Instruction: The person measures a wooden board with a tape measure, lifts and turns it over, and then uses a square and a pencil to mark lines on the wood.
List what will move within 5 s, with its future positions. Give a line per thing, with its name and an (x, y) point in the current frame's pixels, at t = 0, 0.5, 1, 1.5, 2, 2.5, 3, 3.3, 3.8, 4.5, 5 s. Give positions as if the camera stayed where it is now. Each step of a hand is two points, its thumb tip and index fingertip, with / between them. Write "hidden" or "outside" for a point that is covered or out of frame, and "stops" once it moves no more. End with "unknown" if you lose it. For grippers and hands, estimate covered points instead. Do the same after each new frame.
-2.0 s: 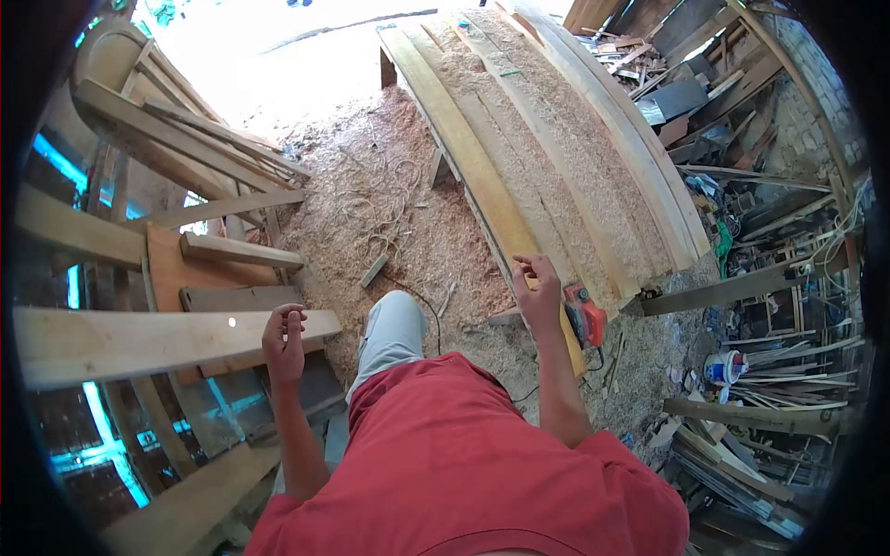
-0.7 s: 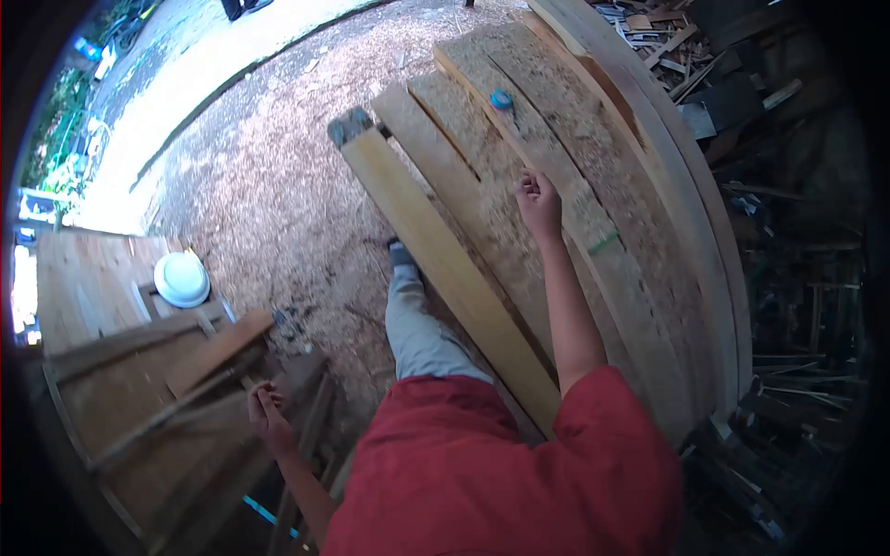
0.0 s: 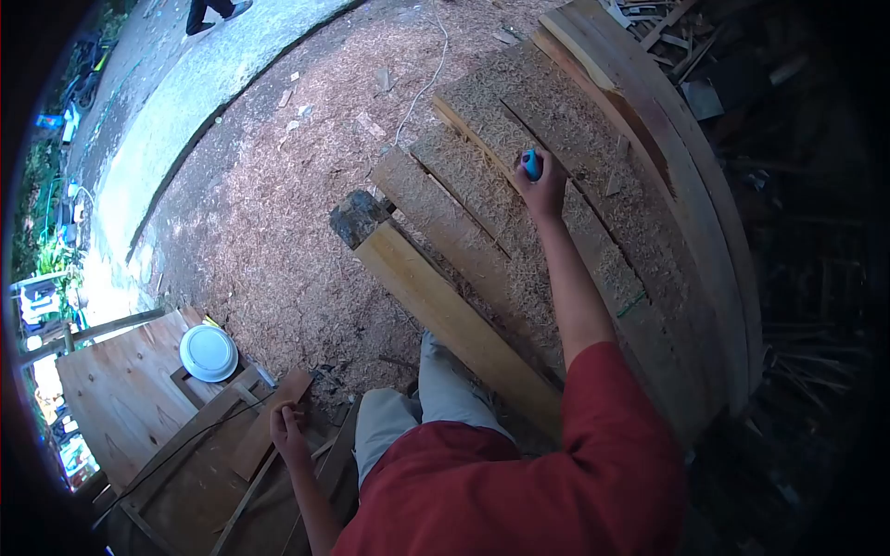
blue and pink tape measure with yellow blade: (531, 164) (446, 455) (442, 543) outside (553, 531) (498, 430) (461, 359) (456, 368) (460, 355) (484, 372) (546, 412)
left hand: (286, 409)/(294, 407) (396, 461)/(397, 455) (424, 543)/(422, 535) (422, 545)/(419, 541) (537, 477)/(540, 473) (350, 324)/(352, 314) (344, 279)/(336, 260) (344, 267)/(346, 243) (350, 253)/(354, 245) (365, 253)/(357, 249) (426, 321)/(405, 308)
right hand: (522, 169)/(534, 158) (449, 470)/(456, 456) (441, 554)/(449, 553) (550, 530)/(558, 523) (541, 511)/(540, 506) (486, 433)/(492, 432) (450, 357)/(457, 362) (457, 363)/(460, 373) (460, 350)/(462, 357) (485, 368)/(487, 371) (539, 411)/(544, 411)

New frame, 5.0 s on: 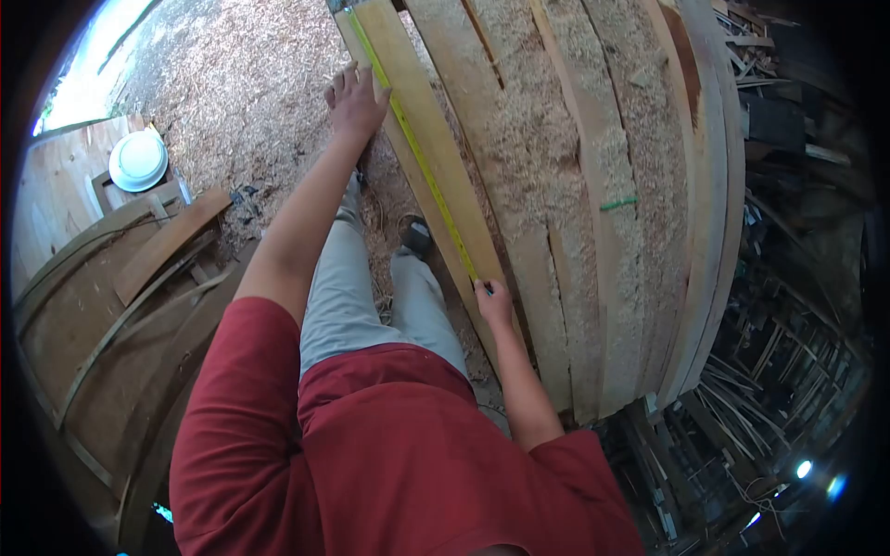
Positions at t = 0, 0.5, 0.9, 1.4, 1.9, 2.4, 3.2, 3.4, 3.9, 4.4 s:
blue and pink tape measure with yellow blade: (484, 288) (513, 353) (524, 400) (526, 429) (533, 445) (540, 461) (547, 474) (546, 470) (545, 464) (543, 457)
left hand: (385, 90)/(368, 65) (307, 298)/(296, 290) (405, 377)/(403, 365) (501, 404)/(497, 393) (524, 439)/(522, 435) (535, 449)/(533, 447) (544, 463)/(542, 460) (540, 454)/(538, 451) (537, 454)/(534, 452) (528, 463)/(525, 461)
right hand: (477, 280)/(482, 285) (509, 348)/(512, 349) (520, 398)/(520, 397) (523, 430)/(523, 426) (528, 445)/(526, 440) (537, 458)/(536, 455) (545, 466)/(545, 465) (545, 467)/(544, 466) (540, 459)/(540, 457) (541, 457)/(541, 455)

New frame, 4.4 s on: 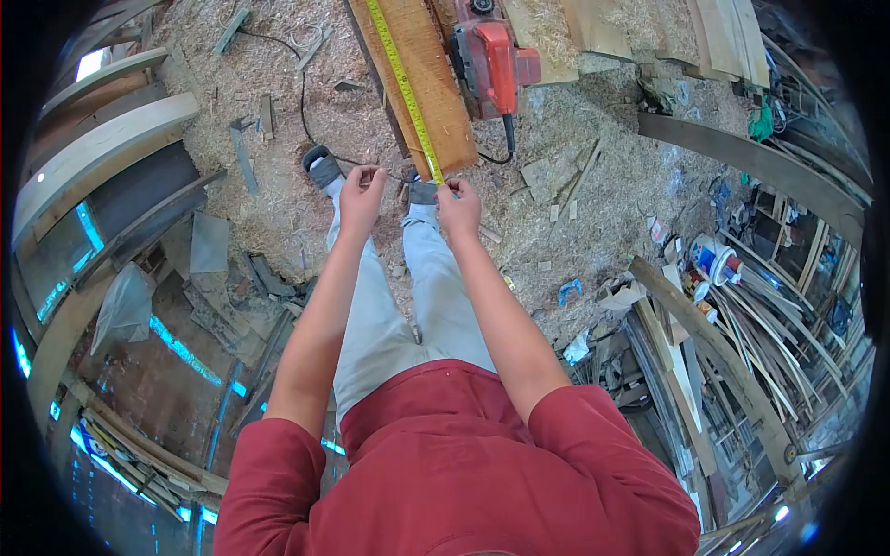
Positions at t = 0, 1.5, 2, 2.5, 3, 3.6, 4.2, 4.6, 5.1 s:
blue and pink tape measure with yellow blade: (448, 192) (447, 189) (440, 197) (397, 163) (352, 86) outside hidden hidden hidden
left hand: (384, 169)/(380, 168) (328, 190)/(338, 191) (192, 231)/(202, 226) (137, 215)/(145, 214) (104, 226)/(112, 222) (79, 111)/(89, 103) unknown
right hand: (439, 186)/(441, 186) (440, 185)/(440, 187) (435, 189)/(435, 188) (390, 155)/(390, 157) (344, 71)/(346, 76) outside unknown

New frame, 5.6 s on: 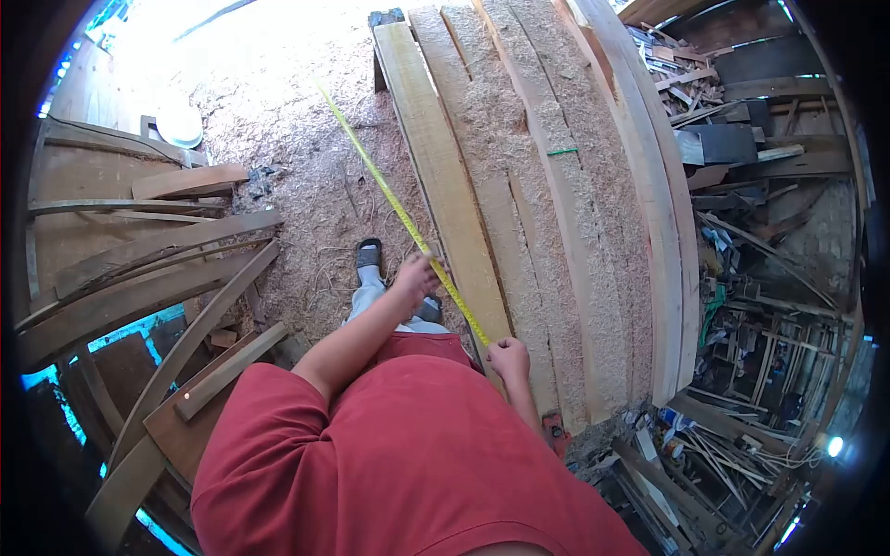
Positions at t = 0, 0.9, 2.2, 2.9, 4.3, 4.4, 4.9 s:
blue and pink tape measure with yellow blade: (496, 349) (524, 354) (432, 194) (402, 29) (380, 29) (380, 27) (371, 30)
left hand: (432, 255)/(435, 259) (421, 196)/(431, 197) (316, 77)/(321, 76) outside (407, 14)/(411, 18) (408, 15)/(412, 18) (408, 22)/(409, 23)
right hand: (494, 347)/(494, 351) (515, 346)/(514, 346) (435, 200)/(435, 200) (397, 25)/(396, 30) (381, 37)/(374, 39) (383, 34)/(376, 35) (373, 32)/(366, 34)

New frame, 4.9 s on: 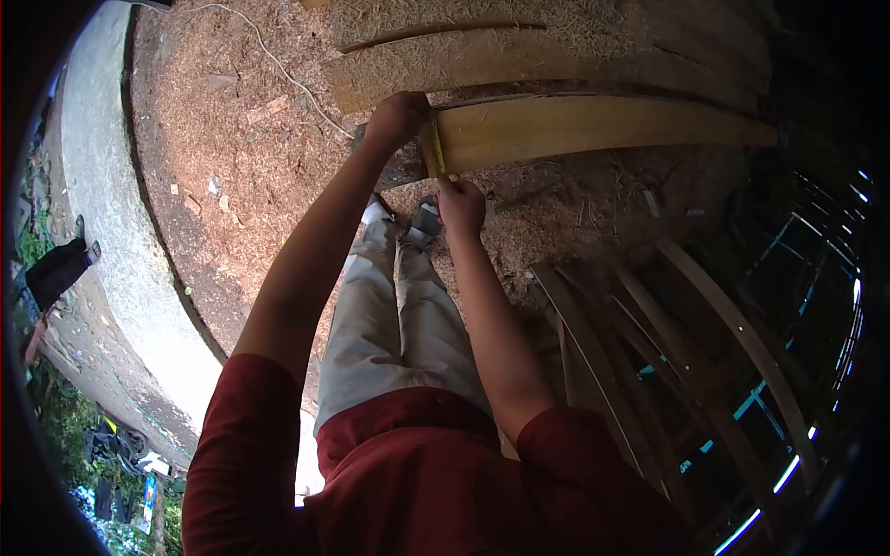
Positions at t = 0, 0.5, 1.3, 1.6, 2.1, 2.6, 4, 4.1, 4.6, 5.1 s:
blue and pink tape measure with yellow blade: (449, 188) (446, 207) (446, 195) (450, 191) (461, 201) (557, 388) (731, 169) (727, 156) (721, 150) (718, 153)
left hand: (431, 115)/(426, 112) (432, 116)/(425, 113) (431, 116)/(424, 113) (432, 116)/(425, 113) (435, 131)/(432, 116) (494, 369)/(486, 358) (699, 119)/(701, 105) (715, 118)/(714, 107) stops
right hand: (442, 181)/(443, 193) (443, 198)/(441, 200) (443, 187)/(440, 186) (446, 186)/(444, 185) (456, 193)/(452, 195) (541, 380)/(542, 370) (732, 162)/(729, 162) (728, 149)/(724, 151) (714, 146)/(711, 150) (712, 147)/(709, 149)

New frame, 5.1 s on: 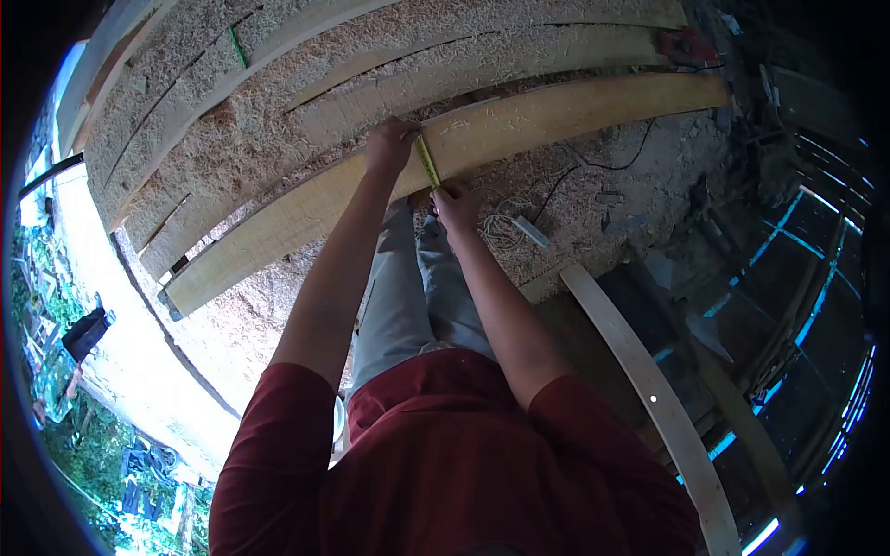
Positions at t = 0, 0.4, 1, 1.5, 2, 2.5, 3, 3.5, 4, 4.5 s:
blue and pink tape measure with yellow blade: (441, 196) (442, 196) (448, 192) (469, 188) (473, 181) (474, 179) (475, 179) (474, 187) (476, 194) (481, 192)
left hand: (418, 133)/(417, 127) (416, 134)/(414, 125) (425, 130)/(425, 121) (449, 120)/(447, 112) (449, 121)/(447, 112) (449, 121)/(442, 116) (442, 124)/(448, 115) (376, 193)/(368, 167) (366, 204)/(359, 180) (365, 206)/(360, 181)
right hand: (435, 188)/(433, 192) (435, 190)/(432, 195) (441, 188)/(439, 191) (462, 178)/(459, 180) (466, 176)/(465, 180) (467, 175)/(465, 180) (468, 177)/(465, 180) (470, 177)/(466, 180) (469, 174)/(464, 178) (475, 178)/(473, 182)

